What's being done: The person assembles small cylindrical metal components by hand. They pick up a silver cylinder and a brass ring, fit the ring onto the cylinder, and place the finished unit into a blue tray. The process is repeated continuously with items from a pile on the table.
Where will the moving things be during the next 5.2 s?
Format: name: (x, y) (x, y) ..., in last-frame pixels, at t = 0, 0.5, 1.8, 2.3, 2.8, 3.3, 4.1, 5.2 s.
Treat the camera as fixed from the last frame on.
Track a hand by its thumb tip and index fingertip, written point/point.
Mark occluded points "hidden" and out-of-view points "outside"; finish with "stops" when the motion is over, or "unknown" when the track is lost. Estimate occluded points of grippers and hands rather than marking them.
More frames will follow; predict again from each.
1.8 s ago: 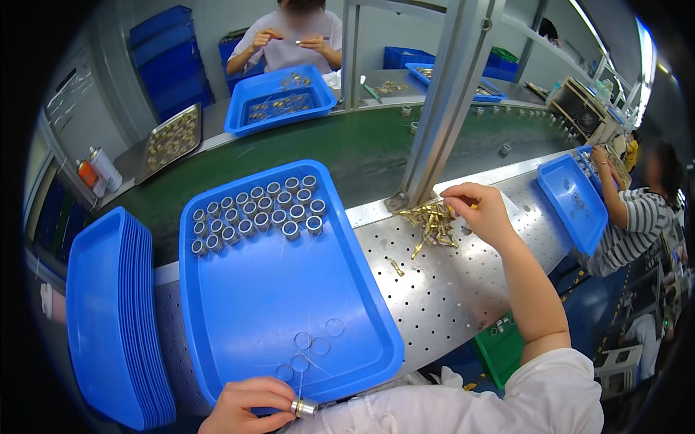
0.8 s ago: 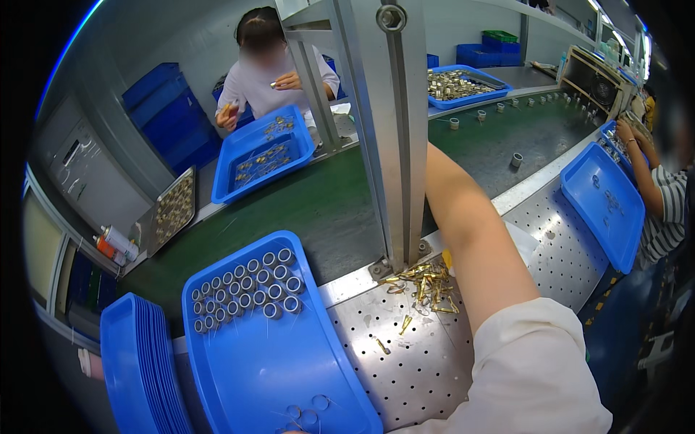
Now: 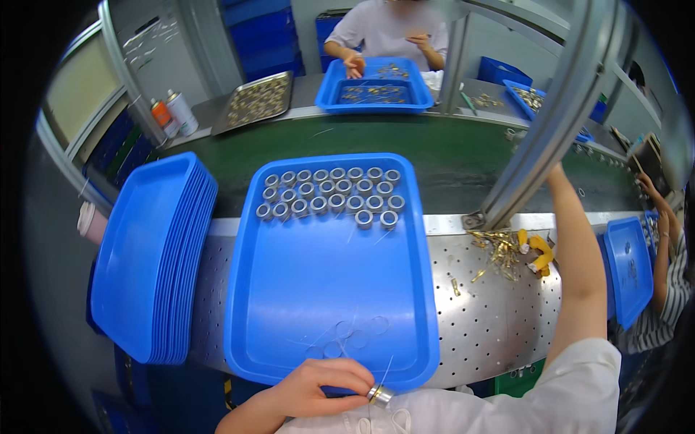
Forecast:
silver cylinder with brass ring: (380, 396) (362, 396) (358, 401) hidden hidden hidden (349, 391) (326, 400)
small silver cylinder: (518, 143) (377, 228) (326, 219) stops
small silver cylinder: (514, 136) (387, 215) (346, 216) stops
small silver cylinder: hidden hidden (521, 137) (521, 137) (518, 138) (515, 140) (361, 240) (312, 224)
small silver cylinder: hidden hidden hidden (571, 146) (571, 146) (540, 139) hidden hidden
left hand: (363, 401)/(371, 392) (345, 401)/(353, 392) (344, 407)/(348, 400) (338, 387)/(342, 382) (335, 388)/(339, 381) (340, 388)/(342, 381) (333, 399)/(338, 391) (313, 408)/(314, 397)
right hand: (529, 147)/(527, 139) (401, 231)/(388, 217) (403, 230)/(398, 223) (534, 163)/(531, 157) (503, 131)/(502, 130) (525, 142)/(527, 139) (356, 252)/(349, 244) (306, 230)/(294, 224)

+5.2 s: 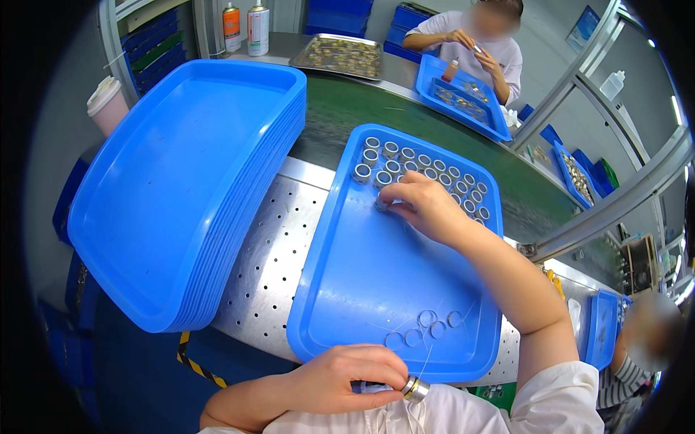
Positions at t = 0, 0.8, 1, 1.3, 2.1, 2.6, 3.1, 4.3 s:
silver cylinder with brass ring: (415, 390) (414, 390) (410, 393) (402, 396) hidden hidden hidden (417, 387)
small silver cylinder: (611, 223) (611, 223) (611, 223) (611, 223) (611, 223) (611, 223) (585, 206) (357, 188)
small silver cylinder: hidden hidden hidden hidden (574, 251) (583, 222) hidden hidden
left hand: (395, 399)/(402, 388) (393, 397)/(401, 387) (390, 401)/(396, 390) (384, 402)/(391, 394) (439, 380)/(446, 372) (429, 376)/(435, 369) (439, 380)/(442, 373) (395, 397)/(402, 386)
right hand: (396, 209)/(387, 199) (397, 212)/(392, 199) (392, 207)/(388, 199) (423, 221)/(423, 204) (567, 251)/(570, 247) (575, 223)/(576, 217) (567, 209)/(567, 208) (375, 199)/(373, 192)

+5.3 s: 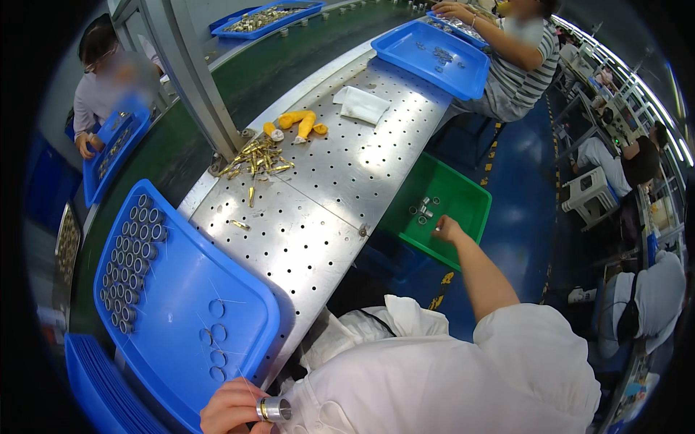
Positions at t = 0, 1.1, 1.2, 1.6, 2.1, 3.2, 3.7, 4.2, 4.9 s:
silver cylinder with brass ring: (274, 409) (151, 320) (161, 318) (169, 333) (167, 325) (168, 321) (165, 323) (164, 323) (170, 332)
left hand: (276, 420)/(270, 412) (159, 343)/(147, 331) (165, 341)/(152, 330) (170, 348)/(160, 345) (174, 347)/(161, 337) (163, 338)/(162, 332) (151, 333)/(163, 333) (163, 337)/(167, 329) (176, 347)/(162, 342)
right hand: (431, 233)/(438, 225) (171, 334)/(149, 306) (180, 333)/(158, 307) (188, 348)/(164, 327) (189, 328)/(152, 320) (188, 331)/(157, 311) (188, 330)/(155, 313) (182, 330)/(149, 311) (191, 339)/(158, 327)

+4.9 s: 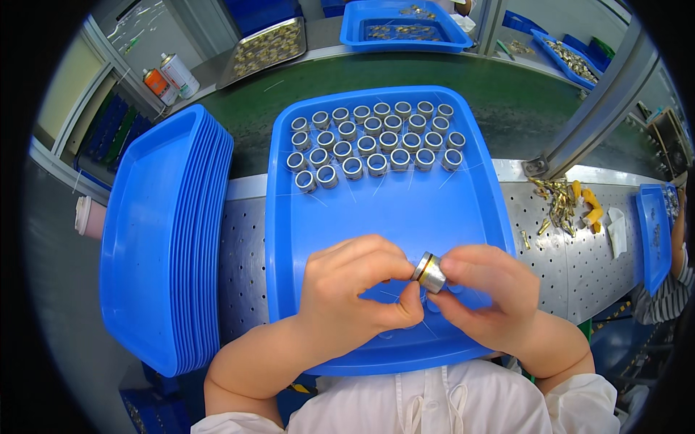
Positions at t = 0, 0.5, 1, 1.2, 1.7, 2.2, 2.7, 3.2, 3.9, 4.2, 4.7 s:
right hand: (434, 294)/(441, 265) (437, 289)/(445, 257) (428, 296)/(448, 268) (432, 291)/(449, 264) (429, 295)/(450, 260) (433, 292)/(447, 268) (426, 300)/(445, 262) (438, 283)/(445, 262) (427, 297)/(445, 260) (440, 281)/(448, 262) (433, 291)/(442, 270)

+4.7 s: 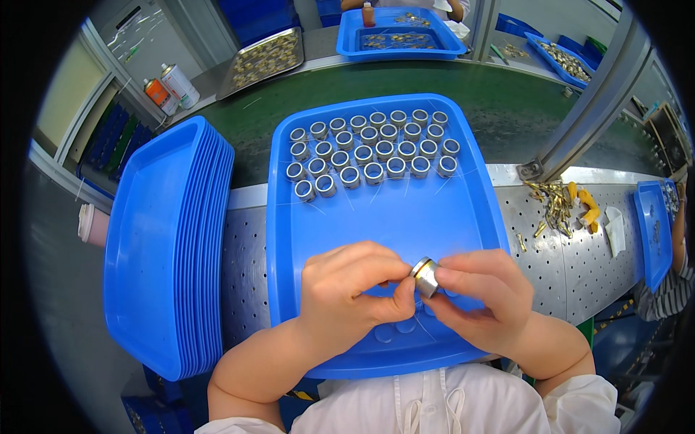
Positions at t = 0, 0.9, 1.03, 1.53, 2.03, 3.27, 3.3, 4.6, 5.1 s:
right hand: (429, 294)/(436, 273) (426, 298)/(440, 269) (425, 298)/(437, 275) (427, 299)/(443, 260) (425, 300)/(439, 276) (432, 291)/(438, 269) stops

